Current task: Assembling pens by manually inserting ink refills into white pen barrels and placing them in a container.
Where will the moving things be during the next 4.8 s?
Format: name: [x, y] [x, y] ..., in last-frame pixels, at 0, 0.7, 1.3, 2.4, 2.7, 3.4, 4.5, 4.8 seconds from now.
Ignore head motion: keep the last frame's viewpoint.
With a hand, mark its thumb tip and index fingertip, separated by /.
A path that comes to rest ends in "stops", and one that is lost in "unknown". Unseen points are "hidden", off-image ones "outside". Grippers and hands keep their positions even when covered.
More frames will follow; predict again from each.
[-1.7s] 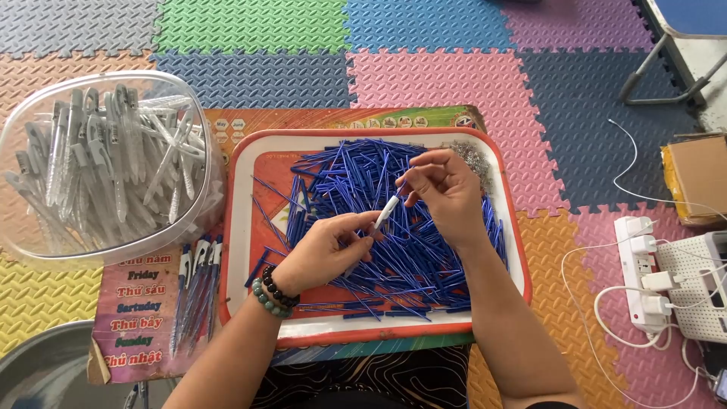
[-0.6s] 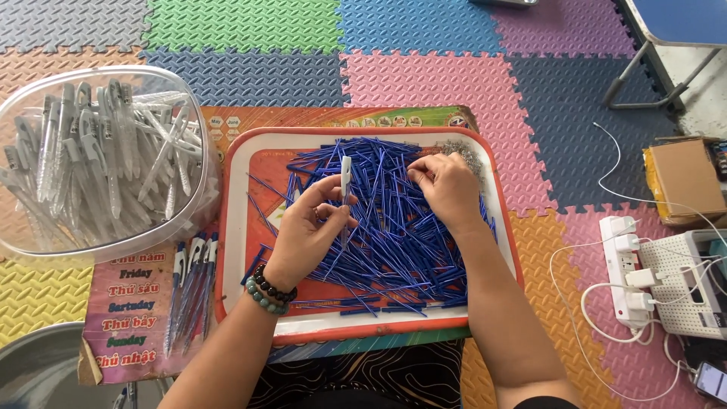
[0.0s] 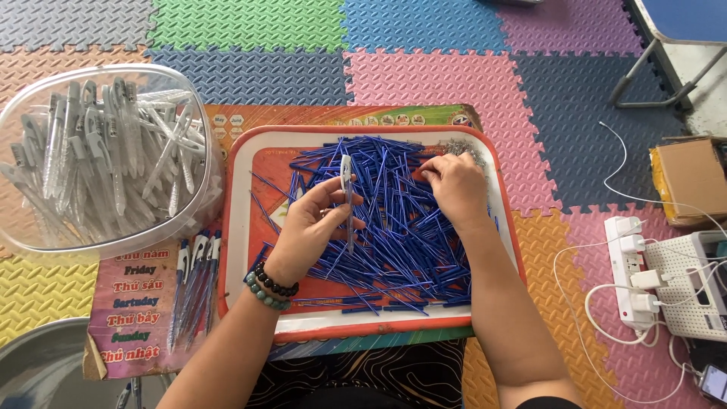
clear pen barrel with white clip: [348, 199] [352, 205] [356, 203] [368, 211] stops
short blue pen plunger: hidden [423, 156] [398, 165] [399, 187] [399, 187] [399, 188] [394, 193] [393, 191]
left hand: [344, 207]/[349, 175] [349, 211]/[353, 180] [351, 217]/[360, 192] [363, 222]/[373, 201] stops
right hand: [422, 174]/[424, 171] [420, 164]/[422, 144] [409, 172]/[400, 162] [404, 174]/[411, 169] [407, 173]/[408, 167] [406, 177]/[405, 181] [393, 184]/[396, 193] [394, 185]/[396, 191]

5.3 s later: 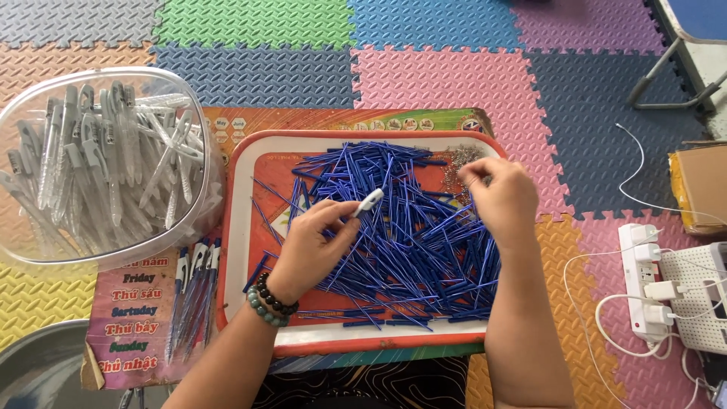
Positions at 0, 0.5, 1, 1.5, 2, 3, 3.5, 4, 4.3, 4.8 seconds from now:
clear pen barrel with white clip: [357, 212] [201, 272] [194, 278] hidden hidden hidden hidden hidden hidden hidden
clear pen barrel with white clip: hidden hidden hidden [177, 147] [364, 197] [383, 228] [381, 226] [384, 232] [386, 231] [380, 224]
left hand: [355, 222]/[361, 203] [197, 291]/[194, 267] [194, 282]/[182, 263] [179, 165]/[168, 144] [355, 225]/[366, 188] [372, 248]/[384, 216] [372, 249]/[381, 213] [371, 255]/[384, 218] [371, 254]/[386, 217] [369, 247]/[380, 209]
right hand: [462, 172]/[467, 175] [453, 186]/[459, 178] [461, 180]/[457, 158] [459, 176]/[457, 152] [432, 174]/[440, 164] [424, 172]/[413, 179] [427, 173]/[435, 153] [464, 156]/[479, 137] [444, 164]/[456, 145] [415, 185]/[407, 185]

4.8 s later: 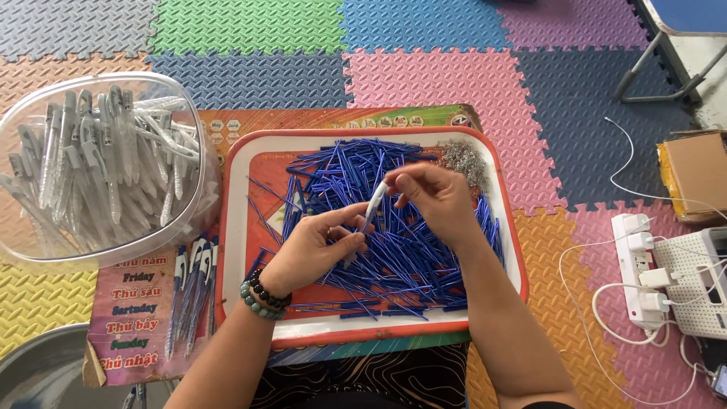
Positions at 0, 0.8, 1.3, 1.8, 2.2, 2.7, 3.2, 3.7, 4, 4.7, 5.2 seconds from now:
clear pen barrel with white clip: [367, 218] [354, 214] [353, 215] [355, 214] [363, 223] [364, 221] [360, 215] [359, 213] [360, 211] [360, 209] [348, 201]
short blue pen plunger: hidden hidden [399, 175] [364, 212] [405, 169] [403, 176] [397, 182] [394, 182] [394, 181] hidden hidden
left hand: [357, 240]/[366, 203] [353, 232]/[356, 194] [352, 233]/[354, 197] [359, 226]/[355, 202] [361, 236]/[368, 210] [358, 235]/[367, 210] [352, 227]/[363, 204] [350, 223]/[363, 202] [349, 222]/[362, 200] [350, 222]/[362, 202] [340, 211]/[351, 191]
right hand: [398, 177]/[391, 178] [422, 183]/[425, 181] [404, 175]/[400, 169] [367, 228]/[368, 208] [411, 163]/[414, 151] [404, 171]/[408, 158] [406, 170]/[409, 163] [399, 173]/[398, 166] [402, 173]/[397, 171] [392, 183]/[389, 181] [424, 160]/[431, 158]

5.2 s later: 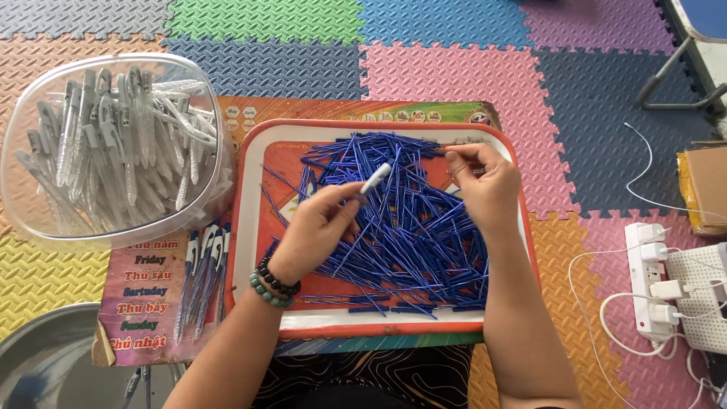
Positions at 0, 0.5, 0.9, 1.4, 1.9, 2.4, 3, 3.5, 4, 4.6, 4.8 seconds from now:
clear pen barrel with white clip: [362, 192] [221, 252] [201, 267] hidden hidden hidden hidden hidden hidden hidden hidden
clear pen barrel with white clip: hidden hidden hidden hidden hidden [375, 170] [375, 183] [375, 182] [363, 183] [384, 203] [383, 205]
left hand: [353, 202]/[365, 182] [216, 266]/[207, 243] [208, 280]/[200, 262] [100, 159]/[91, 141] [117, 141]/[98, 148] [382, 174]/[378, 159] [374, 183]/[377, 173] [374, 186]/[378, 174] [358, 181]/[369, 168] [383, 197]/[394, 182] [384, 199]/[394, 183]
right hand: [441, 154]/[448, 153] [458, 169]/[462, 162] [461, 171]/[461, 153] [455, 169]/[454, 157] [443, 172]/[442, 162] [413, 176]/[413, 167] [400, 187]/[397, 179] [399, 187]/[398, 178] [400, 175]/[402, 164] [418, 170]/[421, 166] [411, 173]/[415, 169]

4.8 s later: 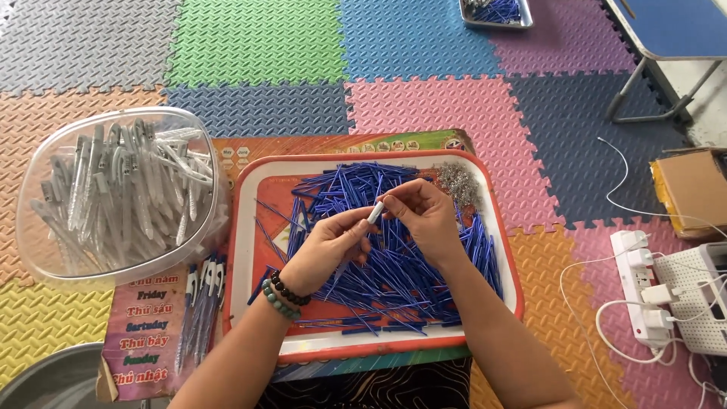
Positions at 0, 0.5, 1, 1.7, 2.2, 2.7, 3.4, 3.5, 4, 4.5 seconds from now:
clear pen barrel with white clip: [365, 229] [367, 238] [349, 221] [346, 227] [354, 235] [368, 247] [368, 247] [366, 246] [359, 239] [359, 239]
blue ink refill: hidden hidden hidden hidden [422, 171] [424, 173] [390, 200] hidden hidden hidden
left hand: [364, 224]/[374, 208] [365, 227]/[375, 217] [346, 211]/[355, 202] [342, 210]/[352, 202] [353, 219]/[361, 210] [370, 237]/[378, 228] [370, 237]/[379, 226] [368, 234]/[377, 223] [360, 228]/[370, 216] [360, 226]/[368, 211]
right hand: [387, 198]/[391, 195] [383, 203]/[386, 198] [401, 194]/[405, 190] [395, 206]/[398, 205] [424, 188]/[437, 153] [415, 190]/[455, 141] [392, 202]/[395, 182] [389, 205]/[384, 200] [423, 205]/[426, 203] [420, 181]/[421, 178]

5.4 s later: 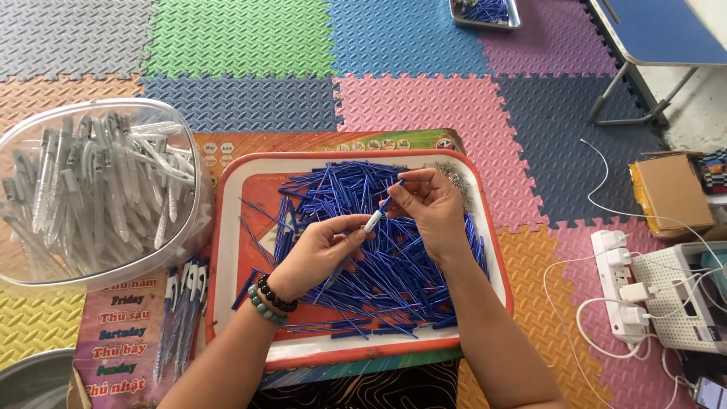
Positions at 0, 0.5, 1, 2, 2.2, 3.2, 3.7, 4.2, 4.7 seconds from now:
clear pen barrel with white clip: [358, 241] [356, 233] [355, 231] [356, 232] [356, 232] [349, 222] [334, 237] [207, 260] [184, 299]
short blue pen plunger: [393, 194] [384, 200] [381, 204] [378, 207] [378, 207] hidden hidden hidden hidden
left hand: [359, 233]/[370, 216] [354, 228]/[365, 214] [351, 225]/[363, 214] [351, 225]/[365, 213] [351, 224]/[364, 213] [346, 216]/[359, 201] [335, 212]/[335, 183] [216, 271]/[205, 235] [191, 306]/[172, 275]
right hand: [398, 188]/[403, 178] [387, 193]/[394, 184] [385, 195]/[388, 189] [382, 203]/[378, 203] [381, 203]/[378, 203] [444, 164]/[439, 166] [441, 192]/[443, 191] [433, 196]/[423, 183] [427, 194]/[429, 182]

